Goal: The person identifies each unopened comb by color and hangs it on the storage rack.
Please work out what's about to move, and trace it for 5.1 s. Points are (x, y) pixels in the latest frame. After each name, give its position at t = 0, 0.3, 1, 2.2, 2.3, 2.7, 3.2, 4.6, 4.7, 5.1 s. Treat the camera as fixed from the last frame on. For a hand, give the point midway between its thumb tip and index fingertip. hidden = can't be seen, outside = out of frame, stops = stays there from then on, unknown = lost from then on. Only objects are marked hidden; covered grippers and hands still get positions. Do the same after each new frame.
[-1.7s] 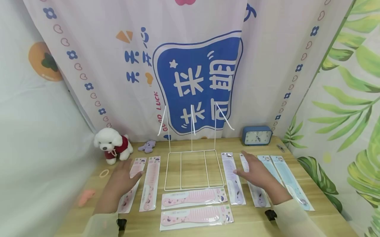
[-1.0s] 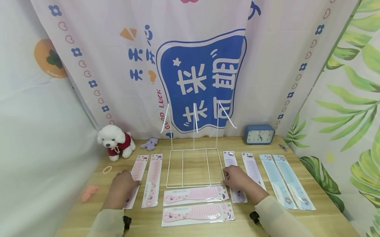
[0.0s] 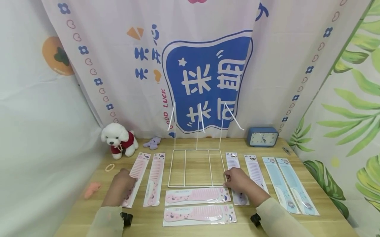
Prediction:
packaged pink comb: hidden hidden (149, 159) (165, 134) (166, 133) (171, 130) stops
packaged pink comb: (155, 179) (155, 179) (155, 179) (155, 179) (155, 179) (155, 179) (155, 179) (147, 178) (145, 179) (138, 169)

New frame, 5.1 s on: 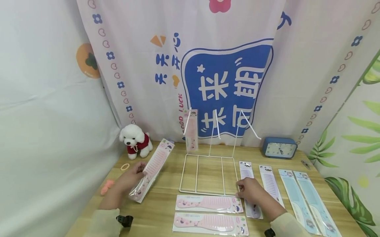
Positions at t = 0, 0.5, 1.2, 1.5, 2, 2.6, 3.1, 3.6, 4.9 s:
packaged pink comb: (153, 169) (161, 165) (167, 159) (168, 159) (179, 143) (187, 136) (190, 132) stops
left hand: (143, 170) (150, 167) (156, 161) (157, 160) (168, 145) (174, 139) (176, 138) (176, 146) (198, 226)

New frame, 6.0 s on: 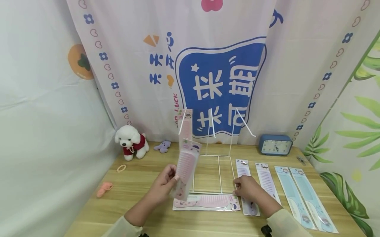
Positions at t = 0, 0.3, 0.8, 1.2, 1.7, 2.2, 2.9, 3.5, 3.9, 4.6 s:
packaged pink comb: (186, 169) (179, 163) (178, 163) (180, 154) (182, 143) (183, 138) (186, 132) stops
left hand: (175, 174) (169, 168) (168, 167) (169, 158) (171, 147) (173, 144) (172, 153) (200, 204) (197, 205) (192, 207)

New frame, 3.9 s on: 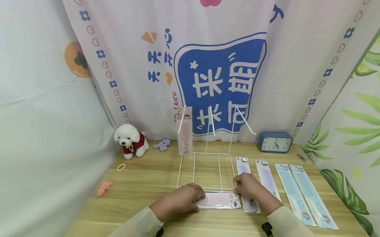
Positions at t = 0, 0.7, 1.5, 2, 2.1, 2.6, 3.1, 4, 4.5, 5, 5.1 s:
packaged pink comb: (207, 200) (205, 206) (202, 208) (189, 167) (185, 163) (180, 160) (178, 160) (180, 150) (182, 142) (183, 139) (183, 139)
left hand: (197, 203) (192, 206) (192, 204) (179, 170) (176, 167) (172, 164) (170, 163) (172, 152) (174, 146) stops

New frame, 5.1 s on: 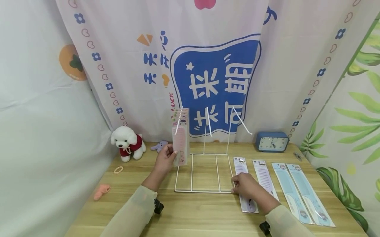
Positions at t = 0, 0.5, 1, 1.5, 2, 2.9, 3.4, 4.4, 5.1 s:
packaged blue comb: (308, 193) (308, 193) (308, 193) (308, 193) (308, 193) (306, 191) (295, 182) (265, 159) (214, 165)
left hand: (171, 150) (170, 168) (174, 182) stops
right hand: (229, 189) (229, 189) (229, 189) (229, 188) (230, 181) (305, 194) unknown

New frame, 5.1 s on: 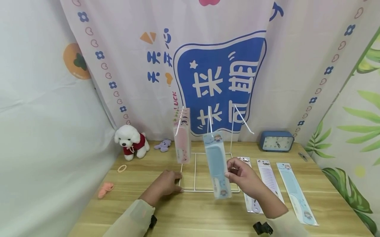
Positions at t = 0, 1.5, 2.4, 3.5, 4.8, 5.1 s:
packaged blue comb: (217, 165) (209, 131) stops
packaged blue comb: (296, 193) (296, 193) (296, 193) (297, 191) (255, 164) (223, 165)
right hand: (220, 171) (210, 138) (269, 160) (293, 183) (251, 159) (225, 161)

